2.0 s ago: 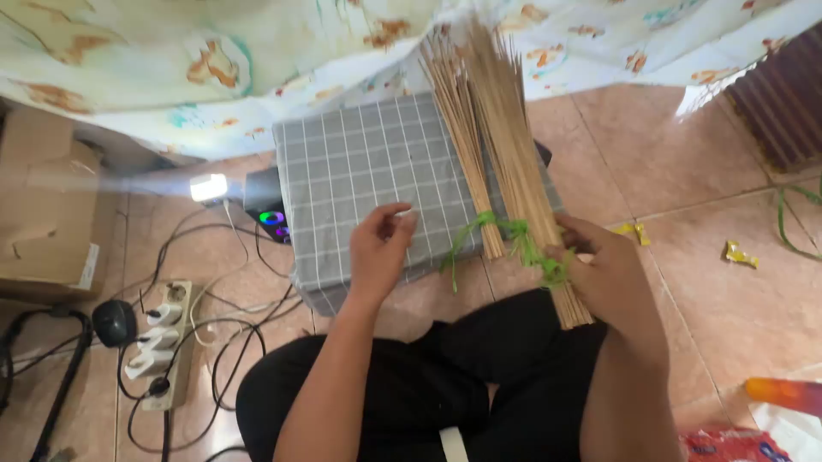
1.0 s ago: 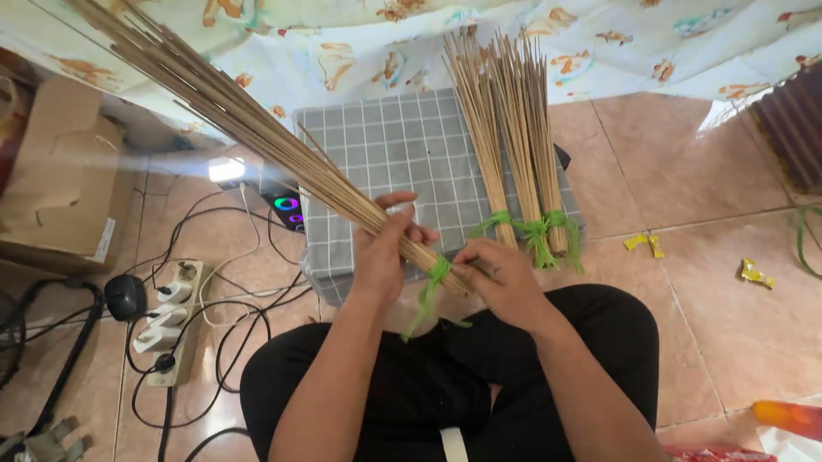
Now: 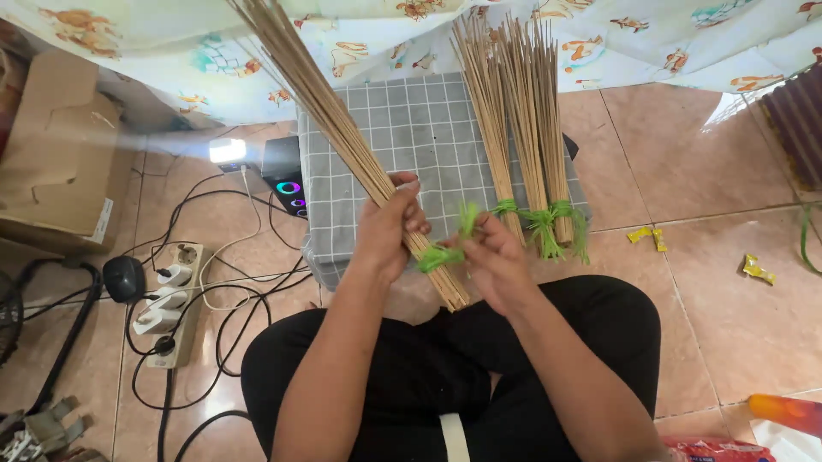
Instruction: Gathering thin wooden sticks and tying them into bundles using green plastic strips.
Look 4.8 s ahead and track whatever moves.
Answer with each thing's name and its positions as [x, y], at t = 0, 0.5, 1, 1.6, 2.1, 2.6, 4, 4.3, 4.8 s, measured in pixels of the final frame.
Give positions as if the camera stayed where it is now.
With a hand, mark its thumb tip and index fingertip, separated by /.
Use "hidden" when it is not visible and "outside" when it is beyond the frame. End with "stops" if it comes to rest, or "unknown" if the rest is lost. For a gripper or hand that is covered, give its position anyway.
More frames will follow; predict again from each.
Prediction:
bundle of thin wooden sticks: [353, 151] [328, 154] [198, 180] [214, 151] [208, 187] [325, 193] [369, 166] stops
green plastic strip: [441, 254] [442, 266] [418, 246] [436, 236] [465, 231] [467, 113] stops
left hand: [412, 183]/[413, 178] [391, 180]/[400, 172] [337, 167]/[334, 152] [359, 166]/[360, 150] [283, 171]/[276, 171] [373, 194]/[380, 198] [373, 199]/[347, 173] [357, 203]/[342, 188] [362, 198]/[352, 184]
right hand: [464, 241]/[469, 227] [506, 206]/[478, 192] [450, 313]/[454, 319] [416, 260]/[419, 213] [441, 243]/[436, 220] [431, 237]/[447, 202] [402, 302]/[412, 256] [408, 285]/[418, 240] [587, 210]/[597, 196]

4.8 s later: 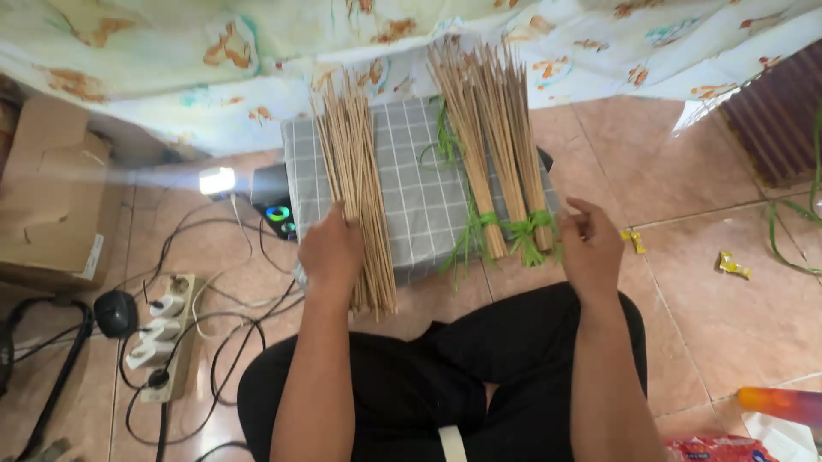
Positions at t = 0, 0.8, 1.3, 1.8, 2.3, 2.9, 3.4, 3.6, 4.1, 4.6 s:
bundle of thin wooden sticks: [528, 151] [529, 156] [585, 161] [347, 167] [278, 158] [224, 223] [233, 176] [225, 186] [287, 171] [275, 184]
green plastic strip: [542, 219] [552, 221] [625, 269] [455, 285] [424, 280] [412, 253] [414, 285] [401, 264] [411, 275] [398, 275]
left hand: [351, 222]/[341, 209] [368, 223]/[350, 208] [407, 223]/[405, 202] [408, 208]/[408, 189] [378, 200]/[375, 179] [322, 205]/[321, 202] [358, 204]/[353, 197] [342, 202]/[334, 189] [374, 203]/[371, 198] [340, 200]/[341, 180]
right hand: [562, 218]/[570, 206] [544, 228]/[572, 200] [606, 302]/[636, 215] [448, 313]/[455, 240] [464, 302]/[455, 255] [396, 310]/[398, 315] [432, 276]/[428, 275] [411, 297]/[415, 299] [426, 274]/[422, 271] [548, 244]/[517, 238]

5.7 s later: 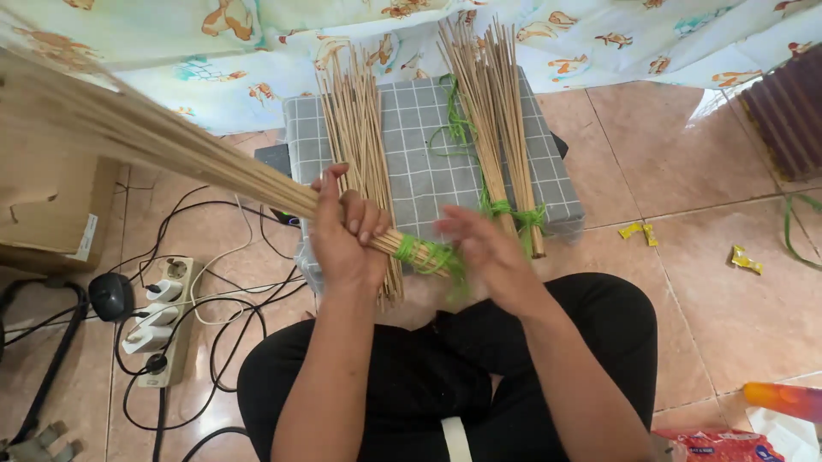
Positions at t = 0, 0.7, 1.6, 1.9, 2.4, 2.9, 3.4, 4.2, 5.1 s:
bundle of thin wooden sticks: [231, 167] [252, 156] [244, 185] [310, 182] [352, 161] [322, 161] [339, 161] stops
green plastic strip: [421, 254] [435, 252] [501, 89] [450, 116] stops
left hand: [320, 176]/[338, 169] [351, 175]/[375, 173] [303, 181]/[325, 196] [361, 186]/[375, 217] [369, 192]/[373, 194] [336, 179]/[308, 178] [332, 190]/[325, 196] [333, 178]/[322, 187] [325, 186]/[311, 181]
right hand: [463, 239]/[442, 209] [439, 248]/[426, 236] [491, 89]/[487, 94] [419, 210]/[445, 215] [415, 289]/[435, 236] [428, 282]/[445, 235] [427, 287]/[432, 244] [433, 291]/[425, 264] [570, 220]/[569, 204]

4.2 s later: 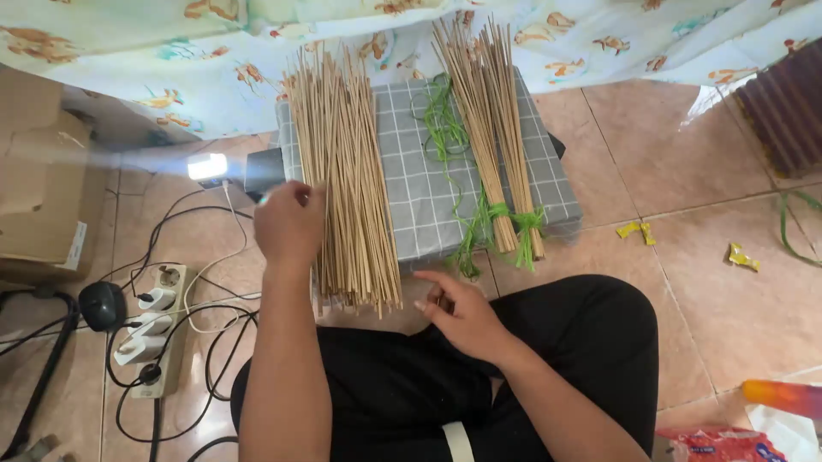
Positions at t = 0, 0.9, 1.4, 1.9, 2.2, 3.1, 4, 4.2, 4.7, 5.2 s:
bundle of thin wooden sticks: [512, 141] [512, 141] [515, 152] [542, 161] [528, 175] [321, 149] [319, 144] [320, 141] [322, 147] [360, 165]
green plastic strip: [528, 226] [528, 226] [536, 228] [582, 233] [572, 279] [419, 274] [416, 273] [417, 270] [421, 274] [425, 276]
left hand: [319, 189]/[309, 198] [312, 197]/[297, 192] [311, 198]/[302, 193] [311, 201]/[299, 195] [334, 195]/[332, 183] [397, 198]/[393, 181] [401, 200]/[401, 175] [399, 196]/[400, 172] [399, 200]/[402, 181] [411, 206]/[416, 181]
right hand: [425, 305]/[417, 276] [565, 229]/[564, 212] [540, 234]/[564, 209] [586, 234]/[584, 237] [565, 301]/[565, 262] [427, 293]/[433, 279] [445, 276]/[434, 265] [441, 275]/[434, 271] [444, 266]/[439, 269] [445, 273]/[437, 253]

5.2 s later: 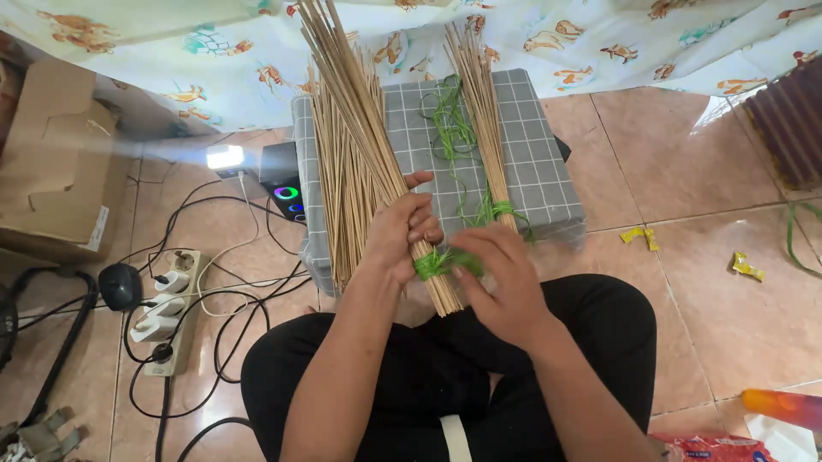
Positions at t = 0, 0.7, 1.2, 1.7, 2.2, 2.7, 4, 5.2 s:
bundle of thin wooden sticks: [379, 157] [359, 165] [365, 168] [373, 162] [346, 159] [379, 157] [363, 150] [360, 142]
green plastic strip: [437, 263] [425, 251] [430, 257] [431, 257] [423, 248] [430, 265] [432, 259] [444, 264]
left hand: [425, 198]/[431, 174] [407, 193]/[405, 178] [413, 193]/[413, 180] [421, 189]/[422, 177] [396, 179]/[395, 172] [424, 187]/[426, 182] [413, 181]/[415, 172] [418, 183]/[416, 168]
right hand: [457, 260]/[450, 240] [454, 265]/[449, 261] [451, 256]/[437, 249] [453, 264]/[440, 253] [465, 250]/[459, 236] [453, 272]/[442, 275] [444, 270]/[454, 269] [473, 241]/[503, 163]

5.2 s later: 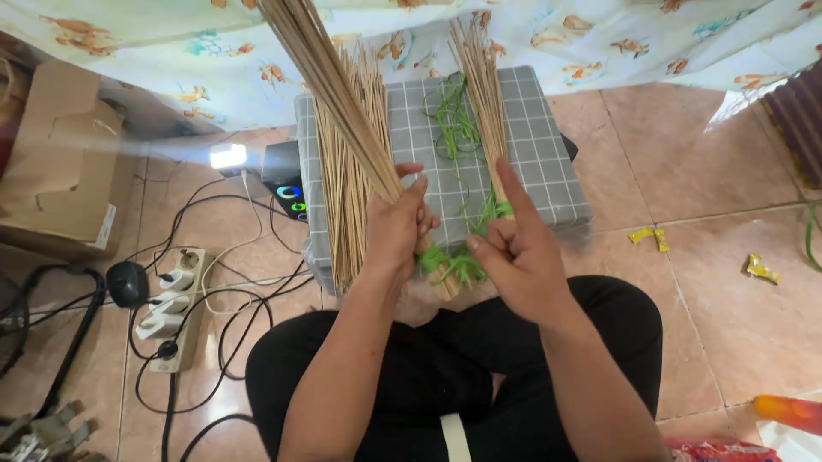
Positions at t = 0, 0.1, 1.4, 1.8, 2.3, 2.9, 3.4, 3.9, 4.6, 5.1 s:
bundle of thin wooden sticks: [362, 141] [364, 137] [237, 157] [243, 153] [246, 160] [213, 185] [380, 152] [428, 161] [404, 162] hidden
green plastic strip: [446, 263] [447, 264] [420, 222] [436, 217] [441, 214] [500, 156] [460, 135] stops
left hand: [420, 181]/[419, 166] [421, 181]/[420, 165] [330, 163]/[344, 159] [342, 157]/[352, 153] [331, 156]/[338, 153] [294, 171]/[291, 182] [441, 200]/[443, 207] [410, 182]/[383, 160] [418, 211]/[406, 195] [448, 234]/[442, 204]
right hand: [475, 240]/[505, 161] [469, 242]/[496, 158] [545, 190]/[543, 176] [425, 236]/[429, 205] [432, 234]/[442, 199] [479, 161]/[486, 149] [439, 290]/[456, 222] [431, 243]/[441, 214] [432, 241]/[434, 203] [533, 204]/[541, 182]

